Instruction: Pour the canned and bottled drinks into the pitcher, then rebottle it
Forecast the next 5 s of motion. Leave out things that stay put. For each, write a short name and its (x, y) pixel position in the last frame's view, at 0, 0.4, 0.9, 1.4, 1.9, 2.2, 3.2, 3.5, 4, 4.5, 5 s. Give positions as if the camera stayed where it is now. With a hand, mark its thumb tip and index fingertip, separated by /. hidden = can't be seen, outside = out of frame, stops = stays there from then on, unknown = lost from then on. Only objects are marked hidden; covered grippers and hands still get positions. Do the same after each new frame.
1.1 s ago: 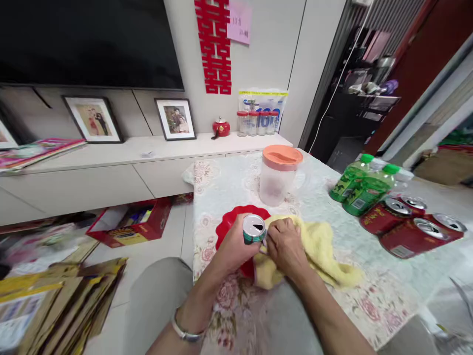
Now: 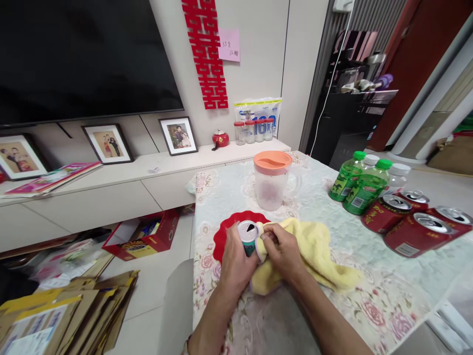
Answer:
teal drink can: (248, 238) (248, 236) (248, 238) (250, 238) (248, 238) (248, 237) (248, 237) (248, 237) (247, 237) (247, 238) (253, 229)
left hand: (258, 244)/(245, 224) (251, 249)/(239, 221) (252, 251)/(239, 218) (254, 245)/(245, 222) (254, 248)/(241, 222) (255, 243)/(244, 224) (250, 254)/(239, 221) (256, 245)/(244, 225) (252, 251)/(238, 220) (257, 241)/(249, 226) (266, 236)/(250, 214)
right hand: (265, 234)/(262, 234) (261, 237)/(264, 245) (261, 240)/(262, 246) (267, 236)/(263, 237) (265, 240)/(265, 245) (265, 237)/(262, 237) (265, 244)/(265, 251) (265, 241)/(265, 247) (265, 242)/(264, 250) (266, 238)/(260, 233) (270, 235)/(265, 224)

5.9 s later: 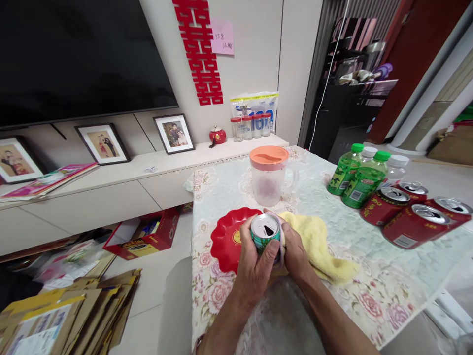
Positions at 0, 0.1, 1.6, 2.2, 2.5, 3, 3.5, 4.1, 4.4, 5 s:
teal drink can: (265, 235) (259, 231) (265, 237) (262, 237) (258, 235) (249, 232) (260, 235) (260, 239) (258, 236) (245, 228)
yellow cloth: (312, 248) (310, 247) (310, 251) (308, 253) (309, 253) (310, 254) (314, 255) (311, 259) (310, 258) (296, 261)
left hand: (273, 236)/(260, 221) (269, 232)/(256, 219) (278, 246)/(255, 218) (275, 242)/(254, 221) (270, 240)/(249, 221) (264, 231)/(241, 214) (273, 237)/(254, 218) (272, 245)/(251, 220) (272, 240)/(251, 218) (255, 227)/(237, 213)
right hand: (283, 220)/(263, 211) (277, 225)/(262, 211) (273, 220)/(265, 237) (274, 221)/(275, 238) (274, 223)/(272, 240) (268, 231)/(268, 246) (280, 230)/(276, 228) (271, 222)/(271, 225) (275, 218)/(264, 232) (263, 239)/(258, 234)

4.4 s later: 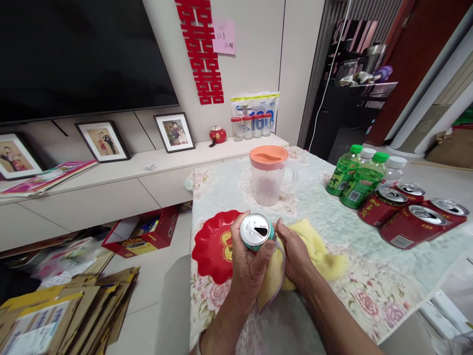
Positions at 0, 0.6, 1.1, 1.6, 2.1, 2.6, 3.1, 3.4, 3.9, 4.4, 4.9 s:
teal drink can: (256, 234) (243, 225) (242, 226) (244, 227) (245, 231) (246, 229) (248, 233) (246, 231) (254, 234) (253, 231) (246, 230)
yellow cloth: (307, 256) (295, 259) (294, 255) (293, 259) (293, 257) (293, 258) (293, 258) (293, 258) (295, 261) (292, 262) (293, 265)
left hand: (271, 238)/(250, 216) (254, 225)/(236, 211) (256, 226)/(233, 212) (257, 230)/(238, 218) (264, 231)/(239, 214) (262, 231)/(241, 215) (264, 234)/(242, 215) (264, 234)/(242, 218) (273, 238)/(249, 218) (269, 242)/(248, 216) (256, 235)/(226, 208)
right hand: (274, 216)/(263, 231) (262, 237)/(257, 232) (263, 230)/(253, 224) (262, 231)/(256, 226) (263, 229)/(255, 223) (264, 227)/(260, 222) (265, 226)/(256, 225) (265, 225)/(255, 227) (272, 228)/(268, 215) (289, 226)/(283, 248) (263, 243)/(264, 210)

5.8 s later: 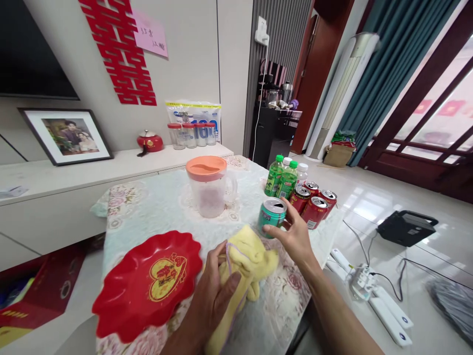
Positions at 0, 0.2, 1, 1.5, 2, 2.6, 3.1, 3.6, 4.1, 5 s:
teal drink can: (271, 217) (299, 223) (307, 231) stops
yellow cloth: (244, 268) (243, 268) (245, 265) (240, 265) (260, 237) stops
red scalloped plate: (150, 282) (150, 282) (150, 282) (152, 282) (165, 267) (137, 264) stops
left hand: (236, 267)/(225, 243) (241, 272)/(232, 249) (254, 300)/(249, 268) (173, 311)/(178, 280) (157, 305)/(158, 272) (159, 302)/(143, 276) (154, 304)/(135, 281) (157, 304)/(145, 276) (159, 303)/(149, 272) (198, 298)/(205, 283)
right hand: (265, 225)/(279, 197) (289, 226)/(306, 208) (305, 242)/(324, 229) (249, 277)/(239, 269) (238, 259)/(235, 231) (229, 269)/(230, 241) (230, 269)/(231, 242) (230, 271)/(230, 242) (228, 270)/(226, 241) (230, 269)/(224, 259)

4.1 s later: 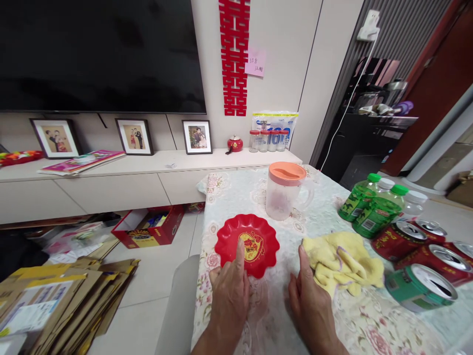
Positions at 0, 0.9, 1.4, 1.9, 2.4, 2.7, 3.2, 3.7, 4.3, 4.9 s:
yellow cloth: (342, 261) (342, 261) (333, 259) (335, 238) stops
clear plastic pitcher: (283, 195) (283, 195) (283, 195) (283, 195) (295, 191) (314, 247) (305, 318) (302, 321) (307, 337) (308, 338)
orange pitcher lid: (287, 172) (287, 172) (287, 172) (287, 172) (303, 163) (337, 207) (307, 287) (318, 299) (321, 315) (319, 312)
left hand: (240, 269)/(241, 242) (261, 284)/(269, 275) (257, 281)/(267, 278) (256, 285)/(268, 278) (259, 288)/(272, 286) (251, 280)/(265, 274) outside/(247, 234) outside/(246, 242) outside/(291, 258) outside/(285, 257)
right hand: (297, 275)/(301, 247) (299, 275)/(294, 263) (334, 287)/(329, 264) (317, 201)/(321, 197) (330, 173)/(327, 188) (393, 219)/(405, 260) (373, 296)/(347, 307) (317, 291)/(321, 291) (342, 301)/(335, 306) (324, 295)/(327, 301)

